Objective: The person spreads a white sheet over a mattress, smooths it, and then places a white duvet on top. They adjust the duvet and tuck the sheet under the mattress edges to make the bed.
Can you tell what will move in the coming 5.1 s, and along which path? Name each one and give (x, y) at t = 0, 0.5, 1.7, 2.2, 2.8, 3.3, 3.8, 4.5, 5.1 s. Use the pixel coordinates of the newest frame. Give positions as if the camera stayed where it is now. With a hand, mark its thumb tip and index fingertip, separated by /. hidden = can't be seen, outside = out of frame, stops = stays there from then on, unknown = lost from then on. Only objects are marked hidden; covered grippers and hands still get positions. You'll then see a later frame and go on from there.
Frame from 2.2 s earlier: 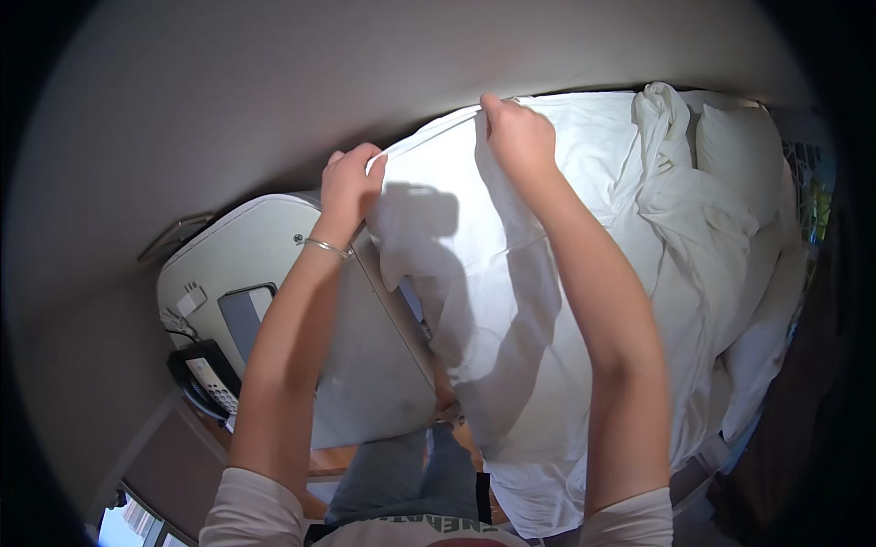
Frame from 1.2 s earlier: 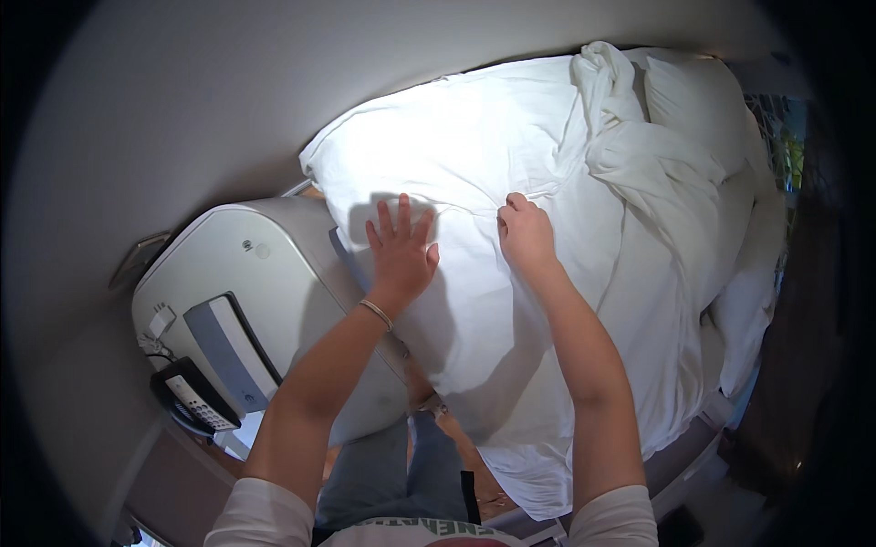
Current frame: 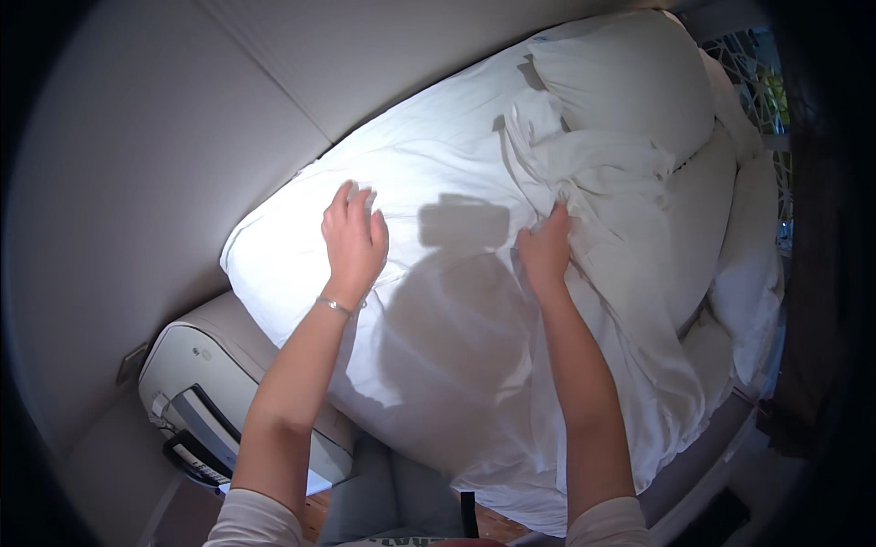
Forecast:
large white sheet: (500, 308) (499, 341) (499, 341) (501, 381) (524, 400) (529, 399) (531, 427) (556, 455) (564, 464)
left hand: (377, 212)/(368, 192) (369, 187)/(349, 169) (414, 376)/(418, 346) (437, 406)/(448, 380) (405, 395)/(383, 372) (438, 450)/(434, 446) (487, 495)/(482, 482) (508, 498)/(504, 493) (517, 507)/(511, 501)
right hand: (537, 225)/(558, 198) (439, 135)/(424, 134) (509, 259)/(530, 233) (547, 305)/(551, 300) (531, 421)/(554, 413) (541, 473)/(559, 469) (538, 463)/(550, 455) (519, 498)/(520, 497) (538, 505)/(539, 504)

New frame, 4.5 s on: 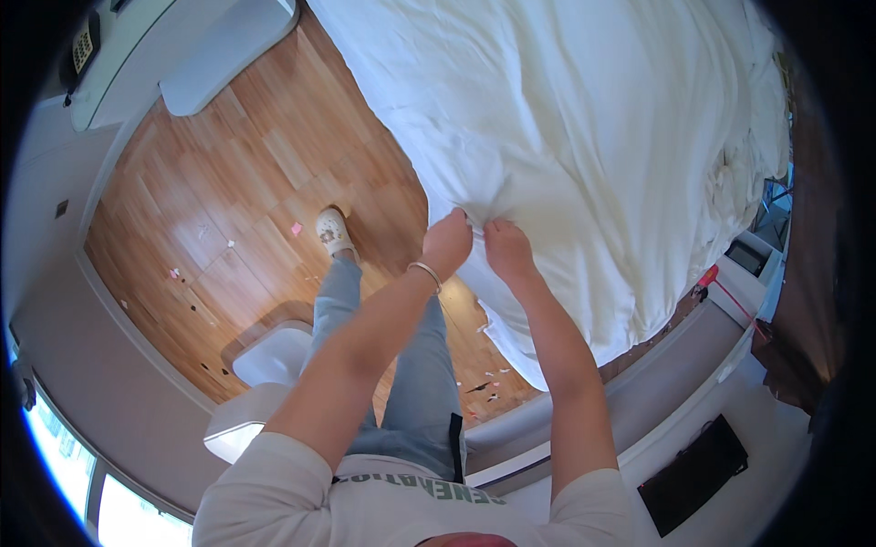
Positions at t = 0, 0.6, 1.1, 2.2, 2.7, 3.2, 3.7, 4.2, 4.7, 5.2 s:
large white sheet: (547, 123) (563, 165) (562, 200) (584, 256) (594, 231) (617, 205) (634, 207) (734, 271) (715, 243) (736, 276)
left hand: (467, 228)/(460, 221) (482, 277)/(471, 261) (505, 313)/(504, 310) (560, 350)/(564, 334) (616, 342)/(617, 327) (660, 280)/(660, 258) (594, 287)/(584, 279) (715, 291)/(708, 275) (698, 304)/(690, 289) (732, 269)/(721, 252)
right hand: (487, 235)/(489, 233) (517, 295)/(519, 292) (533, 334)/(534, 326) (585, 332)/(592, 319) (617, 295)/(617, 290) (671, 259)/(690, 247) (638, 320)/(626, 306) (710, 303)/(709, 291) (759, 200)/(752, 197) (725, 323)/(713, 320)

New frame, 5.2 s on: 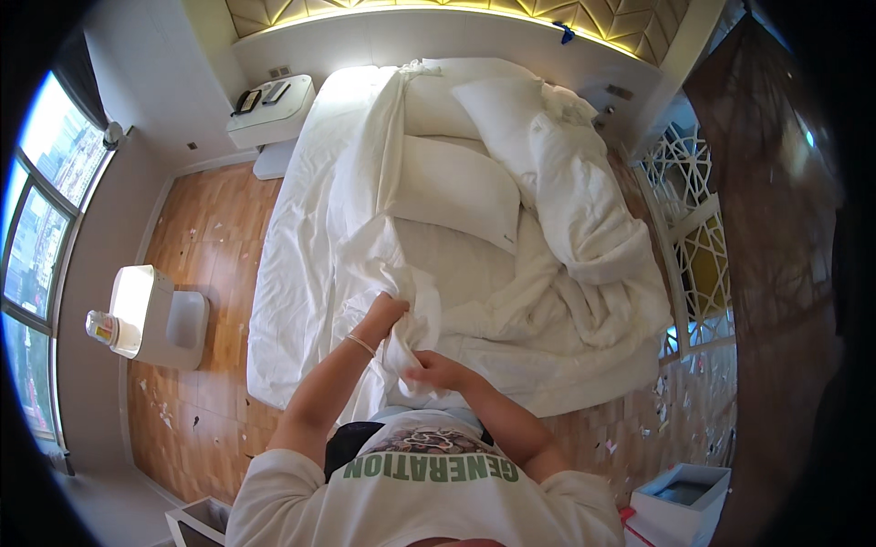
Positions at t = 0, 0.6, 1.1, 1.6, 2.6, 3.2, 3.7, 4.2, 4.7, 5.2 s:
large white sheet: (342, 232) (338, 232) (357, 240) (377, 243) (441, 316) (460, 343) (526, 380) (531, 371) (446, 283) (405, 202)
left hand: (410, 295)/(409, 289) (382, 314)/(389, 289) (427, 329)/(448, 333) (444, 296)/(462, 294) (461, 354)/(474, 363) (413, 400)/(429, 379) (470, 459)/(471, 456) (512, 428)/(496, 431) (449, 364)/(450, 359) (449, 316)/(434, 306)
right hand: (403, 370)/(394, 371) (408, 218)/(395, 222) (452, 320)/(454, 299) (435, 371)/(436, 352) (608, 340)/(629, 307) (619, 337)/(614, 328) (619, 342)/(615, 327) (587, 379)/(579, 365) (513, 419)/(498, 407) (508, 266)/(528, 267)

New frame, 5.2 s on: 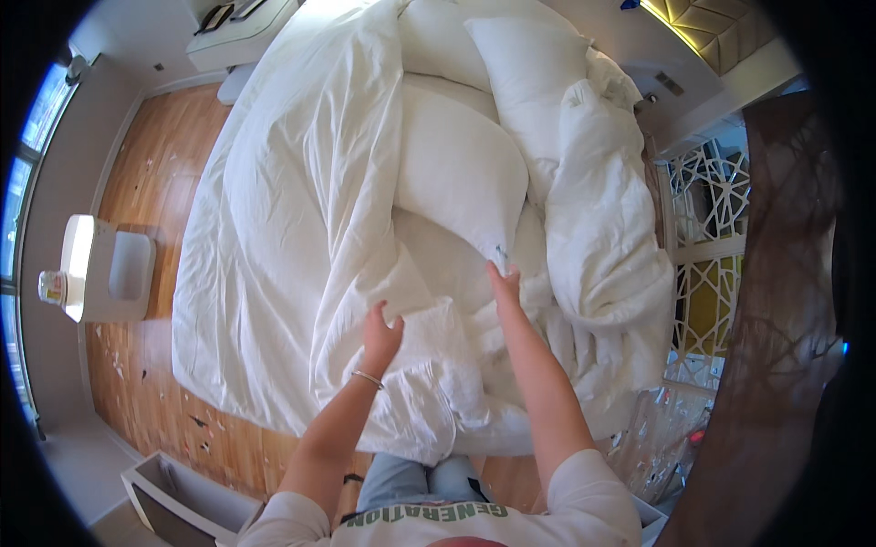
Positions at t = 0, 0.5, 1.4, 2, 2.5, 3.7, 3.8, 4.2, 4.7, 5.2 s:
large white sheet: (301, 226) (301, 226) (301, 226) (301, 226) (301, 226) (358, 255) (361, 258) (370, 287) (362, 302) (357, 269)
white pillow with small logo: (458, 167) (455, 167) (483, 318) (490, 304) (569, 102) stops
left hand: (399, 321)/(382, 303) (438, 273)/(422, 264) (454, 320)/(452, 322) (430, 300)/(458, 293) (479, 254)/(457, 217) (439, 345)/(409, 317) (442, 354)/(422, 333) (488, 379)/(489, 368) (384, 396)/(377, 377) (278, 410)/(278, 407)
right hand: (488, 263)/(513, 266) (497, 241)/(493, 252) (557, 337)/(547, 337) (622, 343)/(631, 325) (575, 243)/(600, 221) (577, 246)/(578, 238) (572, 257)/(575, 250) (481, 344)/(494, 333) (498, 332)/(518, 317) (340, 406)/(337, 386)

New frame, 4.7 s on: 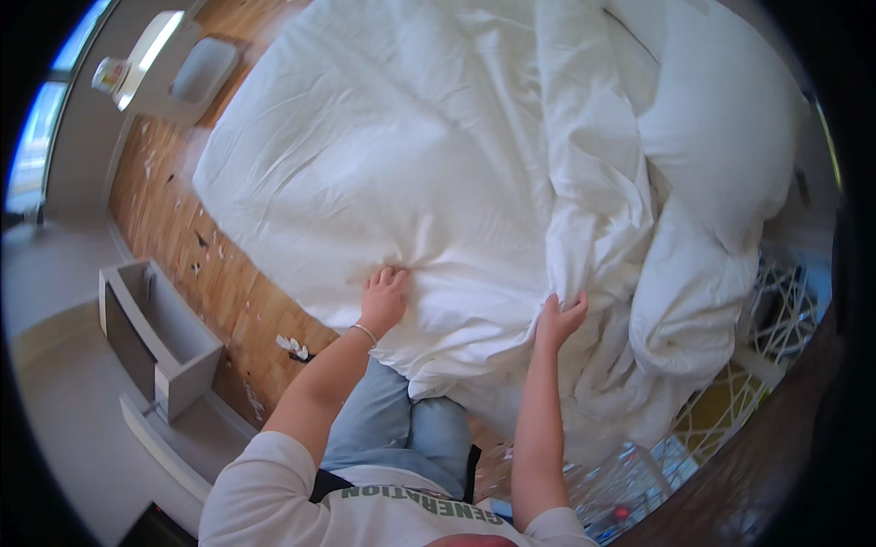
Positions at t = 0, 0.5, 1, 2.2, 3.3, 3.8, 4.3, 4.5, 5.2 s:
large white sheet: (431, 185) (419, 152) (260, 136) (198, 132) (233, 123) (179, 134) (182, 147) (198, 150) (350, 212)
left hand: (400, 295)/(404, 273) (282, 260)/(283, 258) (223, 201)/(222, 191) (226, 199)/(223, 191) (223, 175)/(223, 175) (234, 170)/(230, 159) (278, 255)/(274, 241) (277, 251)/(277, 251) (352, 308)/(347, 302)
right hand: (553, 294)/(580, 291) (350, 283)/(358, 260) (248, 239)/(251, 221) (279, 217)/(284, 212) (281, 198)/(285, 199) (297, 181)/(299, 179) (317, 278)/(321, 249) (329, 289)/(328, 273) (422, 336)/(430, 320)

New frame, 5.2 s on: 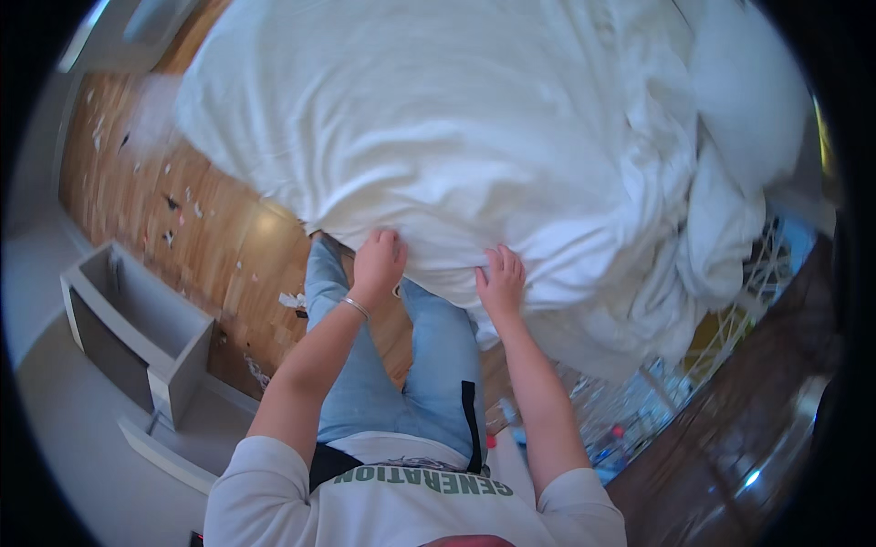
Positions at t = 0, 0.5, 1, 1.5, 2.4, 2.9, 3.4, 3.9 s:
large white sheet: (445, 130) (482, 143) (530, 111) (534, 67) (617, 64) (628, 124) (516, 111) (516, 124)
left hand: (403, 248)/(395, 241) (489, 281)/(483, 262) (492, 240)/(507, 246) (515, 222)/(510, 221) (594, 374)/(591, 352) (574, 305)/(577, 269) (488, 342)/(475, 334) (517, 297)/(503, 276)
right hand: (480, 271)/(490, 252) (515, 284)/(518, 283) (550, 259)/(536, 249) (618, 299)/(614, 292) (630, 257)/(614, 236) (707, 307)/(706, 280) (574, 285)/(560, 277) (545, 304)/(564, 268)

